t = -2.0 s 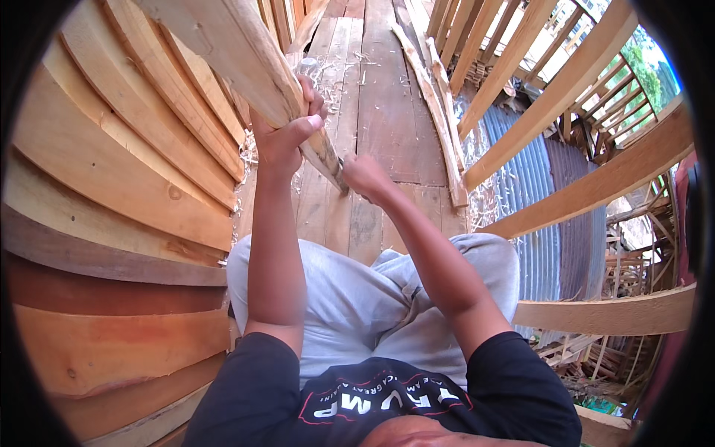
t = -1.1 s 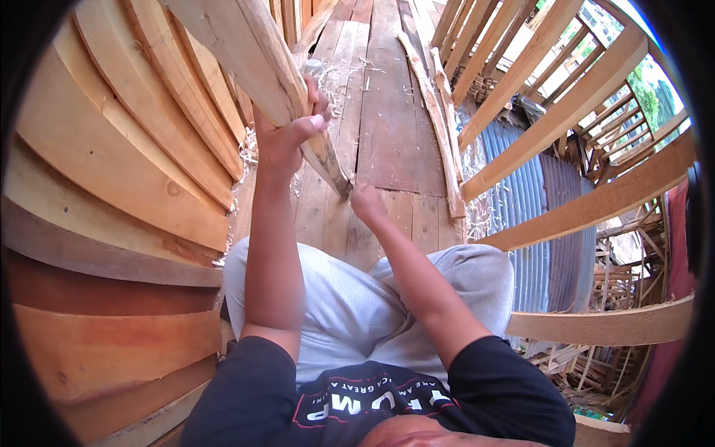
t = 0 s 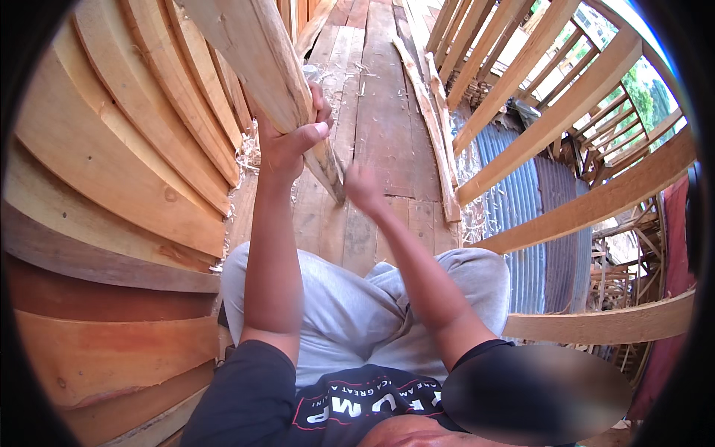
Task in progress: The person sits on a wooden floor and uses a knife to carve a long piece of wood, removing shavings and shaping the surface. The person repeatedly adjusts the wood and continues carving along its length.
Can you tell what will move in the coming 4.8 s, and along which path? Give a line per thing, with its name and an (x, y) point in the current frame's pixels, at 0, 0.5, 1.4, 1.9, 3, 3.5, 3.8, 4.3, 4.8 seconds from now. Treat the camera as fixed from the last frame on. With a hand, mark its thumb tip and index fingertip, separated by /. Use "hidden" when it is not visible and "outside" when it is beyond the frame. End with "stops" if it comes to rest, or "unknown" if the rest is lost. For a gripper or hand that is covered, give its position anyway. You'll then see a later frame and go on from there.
long piece of wood: (284, 96) (268, 98) (258, 101) (247, 106) (247, 106) (251, 108) (257, 106) (260, 80) (265, 84)
knife: (342, 169) (350, 179) (347, 189) (332, 174) (346, 166) (333, 172) (337, 172) (343, 181) (340, 178)
left hand: (325, 128)/(316, 96) (310, 127)/(299, 97) (298, 131)/(293, 108) (269, 125)/(263, 101) (272, 124)/(265, 104) (275, 125)/(268, 104) (283, 126)/(277, 102) (298, 90)/(274, 58) (320, 88)/(298, 81)
right hand: (353, 172)/(350, 185) (357, 175)/(367, 182) (357, 193)/(350, 208) (340, 182)/(346, 204) (344, 179)/(354, 188) (342, 182)/(352, 194) (347, 181)/(351, 189) (352, 187)/(355, 202) (350, 188)/(349, 201)

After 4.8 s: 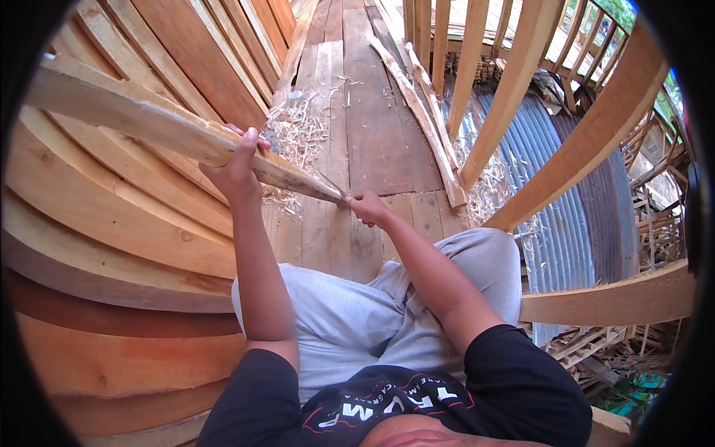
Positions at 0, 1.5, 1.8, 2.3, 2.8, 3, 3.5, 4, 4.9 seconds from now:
long piece of wood: (210, 143) (182, 118) (171, 113) (197, 158) (195, 174) (196, 183) stops
knife: (337, 190) (327, 181) (336, 185) (319, 167) (330, 190) (312, 196) (326, 190) (316, 199) (335, 196)
left hand: (252, 130)/(236, 130) (265, 148)/(254, 143) (261, 139)/(240, 134) (241, 148)/(222, 147) (217, 161)/(206, 158) (217, 168)/(205, 168) (217, 160)/(204, 163) (216, 166)/(204, 169) (209, 166)/(200, 165)
right hand: (348, 197)/(351, 209) (338, 194)/(344, 200) (343, 186)/(348, 189) (330, 180)/(332, 184) (342, 192)/(348, 211) (330, 192)/(337, 211) (341, 192)/(349, 210) (326, 193)/(338, 211) (344, 192)/(351, 207)

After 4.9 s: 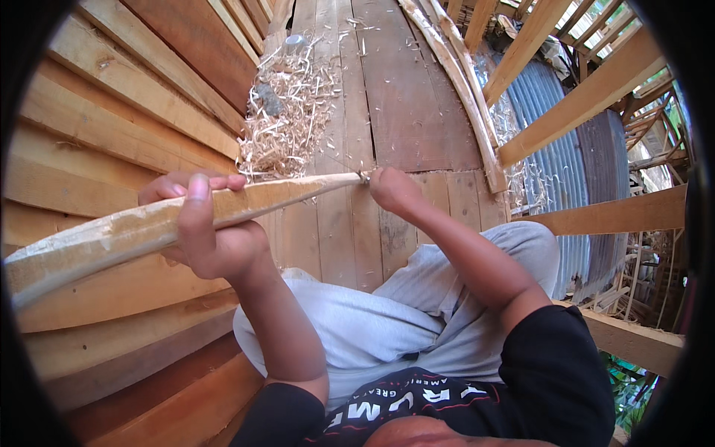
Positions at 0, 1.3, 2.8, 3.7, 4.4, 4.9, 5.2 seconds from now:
long piece of wood: (168, 221) (188, 192) (199, 232) (194, 223) (195, 243) (190, 245) (189, 247)
knife: (361, 175) (355, 163) (352, 169) (346, 166) (348, 165) (341, 164) (349, 166)
left hand: (192, 189)/(175, 184) (185, 177)/(157, 167) (232, 208)/(205, 190) (224, 222)/(200, 204) (236, 242)/(212, 224) (233, 244)/(204, 220) (234, 243)/(206, 222)
right hand: (375, 172)/(381, 189) (368, 175)/(375, 196) (364, 165)/(367, 184) (365, 165)/(366, 183) (362, 166)/(362, 188) (358, 166)/(368, 186) (361, 188)/(369, 196)

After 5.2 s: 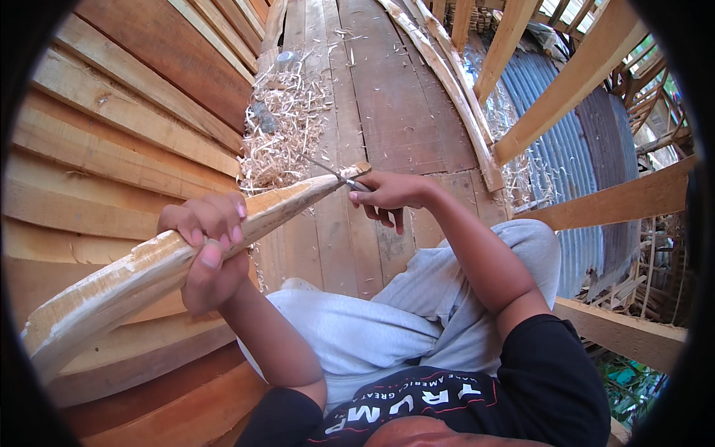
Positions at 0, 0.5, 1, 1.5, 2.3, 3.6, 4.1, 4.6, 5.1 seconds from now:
long piece of wood: (177, 257) (172, 256) (169, 251) (171, 251) (175, 248) (173, 255) (170, 252) (171, 270) (185, 276)
left hand: (213, 253)/(191, 237) (205, 251)/(189, 233) (202, 246)/(187, 232) (198, 244)/(185, 232) (207, 242)/(189, 227) (204, 249)/(188, 235) (203, 250)/(187, 236) (213, 277)/(197, 256) (240, 282)/(219, 260)
right hand: (351, 197)/(361, 204) (361, 203)/(369, 211) (350, 189)/(357, 196) (351, 186)/(359, 199) (350, 180)/(359, 202) (347, 176)/(364, 200) (362, 196)/(373, 199) (360, 176)/(365, 190) (358, 171)/(364, 186)

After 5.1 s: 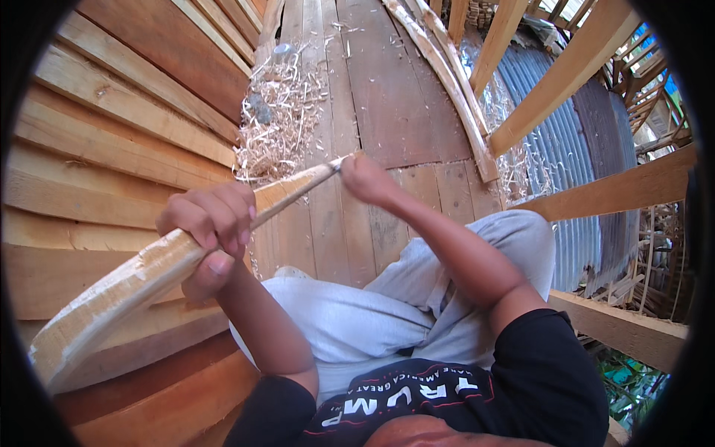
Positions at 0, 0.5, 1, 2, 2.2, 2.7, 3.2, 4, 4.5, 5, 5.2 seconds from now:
long piece of wood: (173, 255) (166, 251) (174, 245) (170, 244) (163, 240) (160, 240) (162, 238) (163, 237) (160, 247) (162, 239) (151, 221)
knife: (333, 167) (341, 165) (343, 164) (355, 143) (342, 148) (337, 149) (338, 148) (395, 100) (319, 169) (329, 157) (336, 153)
left hand: (225, 261)/(206, 240) (211, 258)/(193, 238) (213, 254)/(197, 232) (209, 250)/(191, 233) (196, 246)/(181, 230) (190, 245)/(174, 230) (194, 245)/(180, 232) (195, 241)/(182, 228) (196, 252)/(184, 239) (186, 242)/(181, 224) (162, 205)/(161, 183)
right hand: (351, 160)/(357, 176) (351, 160)/(358, 178) (358, 160)/(360, 178) (370, 144)/(382, 163) (361, 149)/(366, 163) (349, 157)/(359, 173) (351, 156)/(366, 174) (394, 117)/(389, 128) (341, 154)/(355, 177) (345, 161)/(356, 181) (347, 157)/(361, 180)

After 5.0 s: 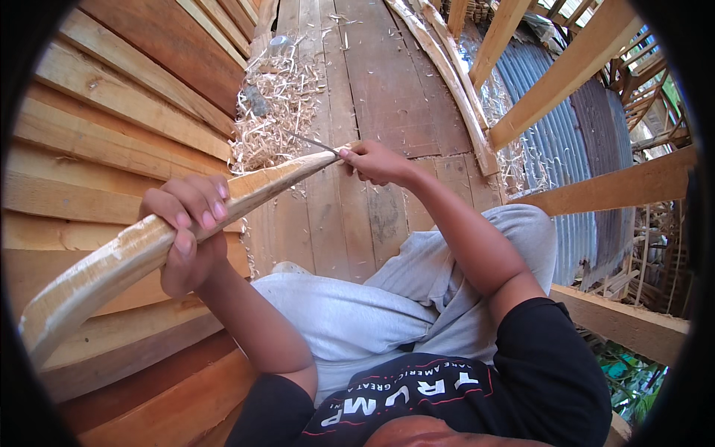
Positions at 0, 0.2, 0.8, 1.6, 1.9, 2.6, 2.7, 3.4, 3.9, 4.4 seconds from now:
long piece of wood: (156, 237) (144, 218) (156, 211) (196, 183) (189, 188) (188, 191) (182, 195) (175, 192) (134, 216) (120, 198)
knife: (327, 149) (334, 145) (336, 154) (359, 155) (321, 159) (325, 149) (325, 157) (304, 157) (315, 159) (345, 155)
left hand: (182, 239)/(176, 220) (156, 200)/(155, 176) (173, 169)/(147, 174) (161, 157)/(163, 170) (158, 159)/(142, 177) (152, 176)/(139, 169) (147, 184)/(135, 169) (139, 179)/(146, 177) (159, 174)/(158, 176) (207, 159)/(201, 156)
right hand: (344, 152)/(355, 173) (345, 149)/(360, 173) (352, 157)/(358, 182) (355, 159)/(360, 174) (341, 162)/(341, 178) (346, 154)/(349, 182) (340, 155)/(345, 180) (330, 155)/(333, 178) (342, 160)/(344, 182) (365, 161)/(369, 188)

